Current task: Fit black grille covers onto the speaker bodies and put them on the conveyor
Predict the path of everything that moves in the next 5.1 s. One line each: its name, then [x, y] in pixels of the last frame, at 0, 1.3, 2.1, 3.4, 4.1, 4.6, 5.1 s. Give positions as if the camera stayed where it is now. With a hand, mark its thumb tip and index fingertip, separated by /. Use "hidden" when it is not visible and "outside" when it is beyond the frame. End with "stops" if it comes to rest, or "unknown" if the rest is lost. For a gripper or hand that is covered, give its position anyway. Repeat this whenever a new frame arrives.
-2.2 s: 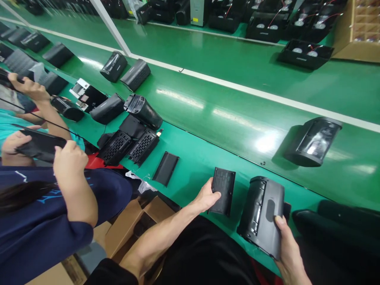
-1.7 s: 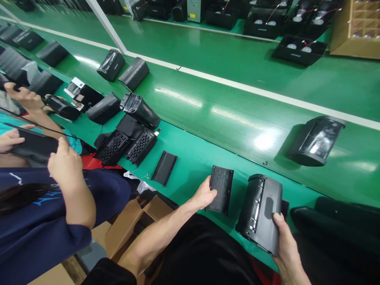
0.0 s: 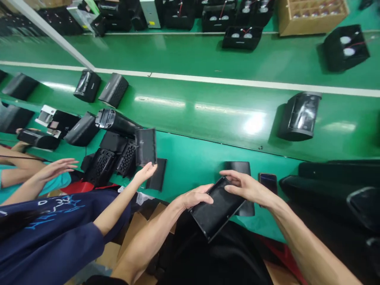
black speaker body: [239, 178] [239, 178] [238, 185] [235, 186] [233, 187] [224, 171] [234, 183]
black grille cover: [217, 208] [217, 209] [212, 186] [216, 183] [218, 190] [216, 179] [230, 197]
right hand: [226, 188]/[223, 174] [224, 183]/[222, 183] [228, 189]/[253, 174] [232, 181]/[250, 160] [232, 182]/[249, 160] [229, 196]/[257, 174] [248, 202]/[262, 175]

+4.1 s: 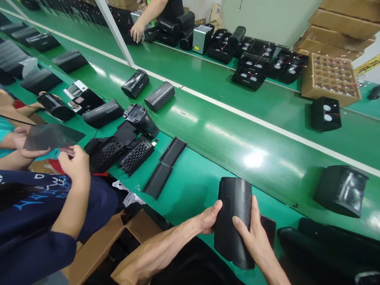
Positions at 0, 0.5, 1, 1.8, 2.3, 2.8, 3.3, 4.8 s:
black speaker body: [235, 220] [230, 200] [239, 216] [233, 207] [240, 195] [230, 241] [229, 246] [231, 248]
black grille cover: [217, 218] [219, 206] [232, 232] [232, 222] [241, 199] [238, 256] [238, 263] [234, 265]
left hand: [224, 199]/[242, 215] [215, 194]/[219, 188] [208, 197]/[212, 176] [210, 198]/[206, 178] [209, 192]/[210, 182] [201, 231]/[203, 206] [198, 234]/[200, 209] [201, 247]/[202, 209]
right hand: [235, 214]/[255, 196] [229, 229]/[260, 213] [249, 241]/[264, 217] [243, 220]/[247, 204] [224, 215]/[240, 178] [241, 272]/[246, 238] [239, 279]/[245, 246] [235, 272]/[244, 245]

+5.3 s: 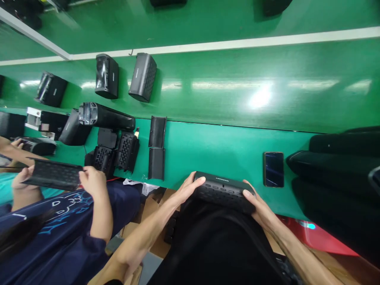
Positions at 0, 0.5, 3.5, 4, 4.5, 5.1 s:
black speaker body: [224, 188] [225, 188] [289, 74] stops
black grille cover: [223, 199] [225, 185] [290, 70] stops
black speaker body: hidden hidden [326, 40] [296, 102] [274, 147] [274, 147]
black grille cover: hidden [167, 138] [167, 138] [167, 138] [172, 137] [186, 145]
right hand: [244, 188]/[243, 180] [240, 179]/[235, 184] [284, 85]/[308, 71] unknown

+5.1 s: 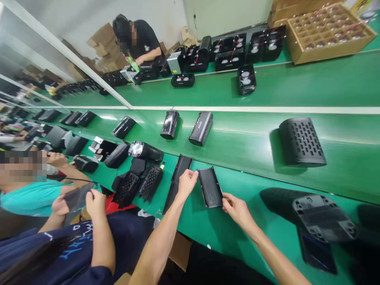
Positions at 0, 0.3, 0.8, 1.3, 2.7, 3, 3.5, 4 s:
black grille cover: [210, 187] [238, 235] [247, 253] [248, 252] [244, 245] [245, 244] [244, 240] [242, 237]
left hand: [196, 172]/[195, 176] [216, 197]/[222, 204] [225, 226]/[228, 221] [226, 236]/[229, 221] [222, 226]/[227, 217] [222, 225]/[227, 216] [223, 220]/[227, 211] [221, 222]/[223, 209]
right hand: [222, 199]/[218, 196] [263, 233]/[253, 231] [281, 255]/[272, 245] [281, 252]/[273, 243] [269, 265]/[271, 259] [270, 267]/[273, 261] [275, 250]/[271, 247] [271, 247]/[272, 256]

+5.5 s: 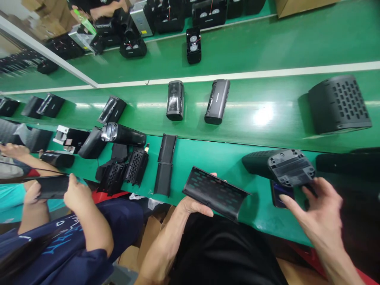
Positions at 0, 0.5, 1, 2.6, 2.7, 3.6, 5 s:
black speaker body: [280, 166] [233, 162] [227, 170] [227, 190] [222, 195] [245, 208] [238, 210]
black grille cover: [215, 194] [204, 193] [193, 193] [213, 197] [214, 198] [242, 223] [238, 206]
right hand: [279, 193]/[303, 177] [238, 172]/[245, 154] [227, 175]/[225, 158] [230, 190]/[241, 157] unknown

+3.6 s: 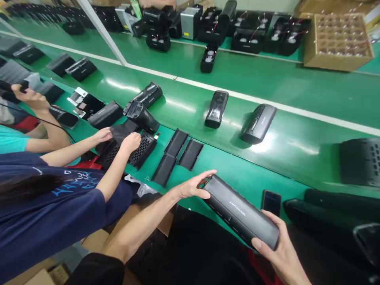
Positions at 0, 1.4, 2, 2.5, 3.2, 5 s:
black speaker body: [241, 211] [229, 215] [225, 195] [226, 213] [230, 219] hidden
black grille cover: [233, 224] [229, 212] [224, 193] [220, 226] [225, 236] hidden
dark grey speaker body: [259, 123] [259, 123] [259, 123] [259, 123] [259, 123] [305, 123]
left hand: [210, 195]/[216, 172] [213, 186]/[208, 184] [222, 194]/[221, 176] [206, 214]/[204, 188] [207, 216]/[206, 191] unknown
right hand: [255, 233]/[263, 212] [244, 215]/[240, 217] [242, 210]/[231, 200] [244, 228]/[244, 209] [246, 236]/[249, 215] [281, 144]/[310, 145]

